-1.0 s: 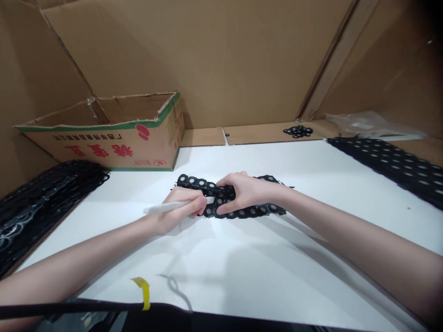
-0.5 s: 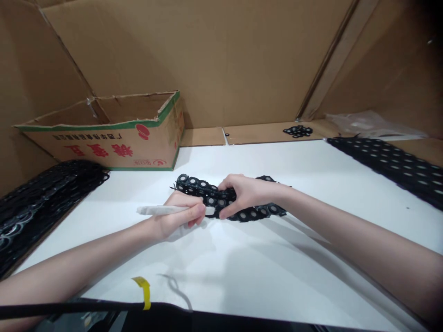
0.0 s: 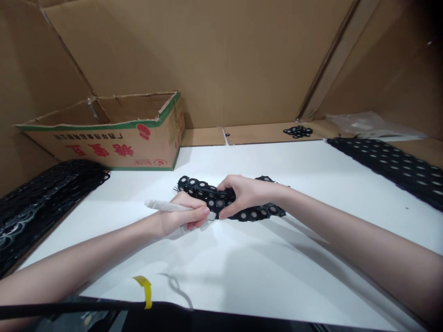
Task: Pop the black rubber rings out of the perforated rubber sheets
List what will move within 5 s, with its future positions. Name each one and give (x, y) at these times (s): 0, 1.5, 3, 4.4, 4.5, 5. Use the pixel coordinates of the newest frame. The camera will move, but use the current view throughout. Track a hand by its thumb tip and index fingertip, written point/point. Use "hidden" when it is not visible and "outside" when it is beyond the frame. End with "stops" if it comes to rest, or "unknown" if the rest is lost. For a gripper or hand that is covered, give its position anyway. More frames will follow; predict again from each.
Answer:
white pen-shaped tool: (180, 209) (168, 189) (168, 204) (165, 207) (167, 207) (166, 212)
left hand: (212, 210)/(195, 231) (191, 182)/(186, 200) (192, 195)/(187, 212) (194, 202)/(179, 221) (195, 204)/(180, 222) (191, 203)/(183, 221)
right hand: (220, 219)/(231, 205) (207, 187)/(208, 189) (210, 197)/(209, 192) (207, 206)/(211, 191) (207, 207)/(210, 191) (207, 219)/(198, 186)

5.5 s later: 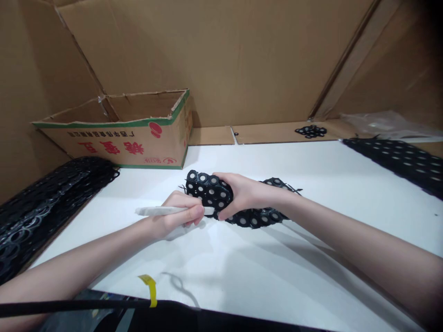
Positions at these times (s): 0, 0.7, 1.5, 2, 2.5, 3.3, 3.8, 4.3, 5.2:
white pen-shaped tool: (174, 211) (176, 210) (173, 193) (184, 192) (184, 193) (186, 197) (182, 199) (184, 198) (180, 202)
left hand: (205, 206)/(192, 228) (209, 213)/(190, 231) (195, 186)/(194, 204) (206, 187)/(200, 202) (206, 187)/(201, 203) (209, 189)/(199, 206) (206, 192)/(197, 210) (210, 195)/(196, 212) (205, 197)/(192, 215)
right hand: (219, 218)/(205, 188) (219, 219)/(205, 191) (216, 189)/(223, 187) (221, 189)/(223, 187) (220, 190)/(223, 187) (218, 196)/(221, 189) (220, 197)/(224, 193) (220, 198)/(222, 193) (217, 207)/(228, 199)

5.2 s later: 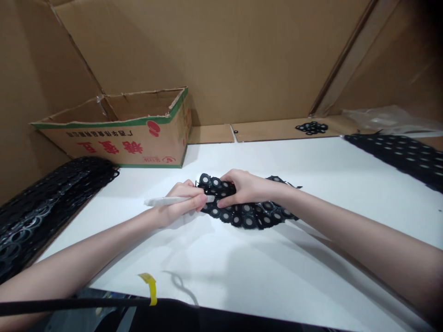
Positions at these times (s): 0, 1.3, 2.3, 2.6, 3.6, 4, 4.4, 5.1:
white pen-shaped tool: (179, 200) (173, 202) (170, 192) (165, 182) (186, 194) (181, 189) (182, 194) (181, 195)
left hand: (205, 195)/(192, 213) (201, 197)/(189, 217) (195, 190)/(183, 211) (186, 173)/(180, 194) (211, 186)/(198, 201) (206, 184)/(197, 201) (207, 189)/(196, 205) (204, 187)/(197, 205)
right hand: (217, 205)/(229, 197) (216, 210)/(228, 200) (220, 212)/(228, 196) (219, 190)/(222, 191) (214, 190)/(222, 186) (218, 197)/(223, 188) (218, 197)/(225, 190) (216, 203)/(228, 193)

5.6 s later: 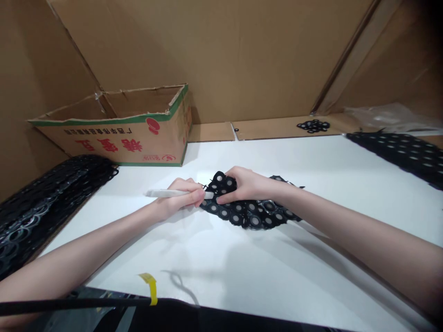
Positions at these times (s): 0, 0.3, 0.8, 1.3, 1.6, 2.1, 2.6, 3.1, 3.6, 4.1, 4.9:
white pen-shaped tool: (179, 194) (180, 195) (174, 193) (175, 196) (176, 198) (166, 181) (177, 187) (179, 190) (173, 190) (174, 191) (169, 191)
left hand: (205, 190)/(192, 209) (208, 194)/(191, 212) (201, 190)/(189, 209) (202, 192)/(186, 209) (204, 196)/(186, 211) (191, 176)/(181, 195) (200, 180)/(190, 196) (204, 185)/(190, 200) (196, 184)/(187, 202) (198, 185)/(185, 203) (194, 186)/(183, 205)
right hand: (216, 202)/(227, 196) (216, 203)/(223, 197) (215, 205)/(227, 199) (216, 204)/(224, 198) (216, 204)/(223, 197) (211, 184)/(220, 189) (214, 184)/(215, 185) (214, 184)/(214, 186) (210, 190)/(223, 191) (211, 191)/(222, 191) (210, 196)/(226, 193)

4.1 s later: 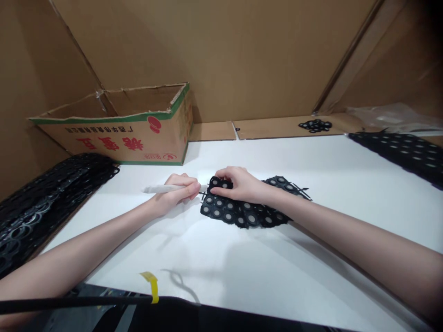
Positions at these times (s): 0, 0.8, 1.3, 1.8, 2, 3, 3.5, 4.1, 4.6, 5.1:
black perforated rubber sheet: (249, 207) (250, 208) (250, 208) (249, 209) (249, 209) (249, 210) (251, 207) (253, 209) (246, 167) (220, 199)
white pen-shaped tool: (175, 189) (170, 189) (174, 190) (174, 190) (174, 191) (172, 189) (159, 194) (160, 184) stops
left hand: (199, 183)/(185, 202) (195, 185)/(184, 204) (199, 187)/(184, 205) (199, 187)/(186, 204) (199, 184)/(189, 203) (198, 190)/(179, 206) (172, 179)/(176, 182) (203, 187)/(203, 188) (207, 133)/(207, 138) (187, 240)/(185, 228)
right hand: (212, 190)/(223, 190) (211, 195)/(227, 192) (212, 196)/(227, 192) (211, 197)/(223, 195) (207, 198)/(221, 196) (210, 199)/(219, 197) (209, 196)/(219, 189) (210, 182)/(211, 182) (211, 233)/(194, 253) (258, 140)/(245, 157)

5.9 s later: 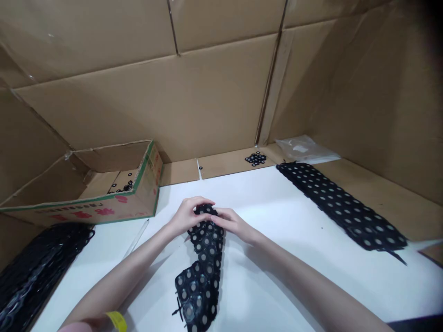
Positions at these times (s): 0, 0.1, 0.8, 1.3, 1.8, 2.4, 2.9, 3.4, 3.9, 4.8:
left hand: (216, 216)/(217, 207) (217, 220)/(217, 208) (210, 206)/(210, 213) (199, 197)/(203, 194) (211, 216)/(210, 202) (192, 187)/(193, 188) (205, 211)/(207, 201) (206, 212)/(215, 205) (205, 208)/(210, 203) (204, 198)/(205, 205)
right hand: (210, 219)/(207, 224) (210, 213)/(211, 223) (209, 218)/(210, 227) (212, 213)/(213, 219) (208, 219)/(206, 217) (206, 221)/(205, 223) (211, 213)/(208, 212) (205, 222)/(209, 217) (206, 222)/(214, 225) (206, 220)/(206, 217)

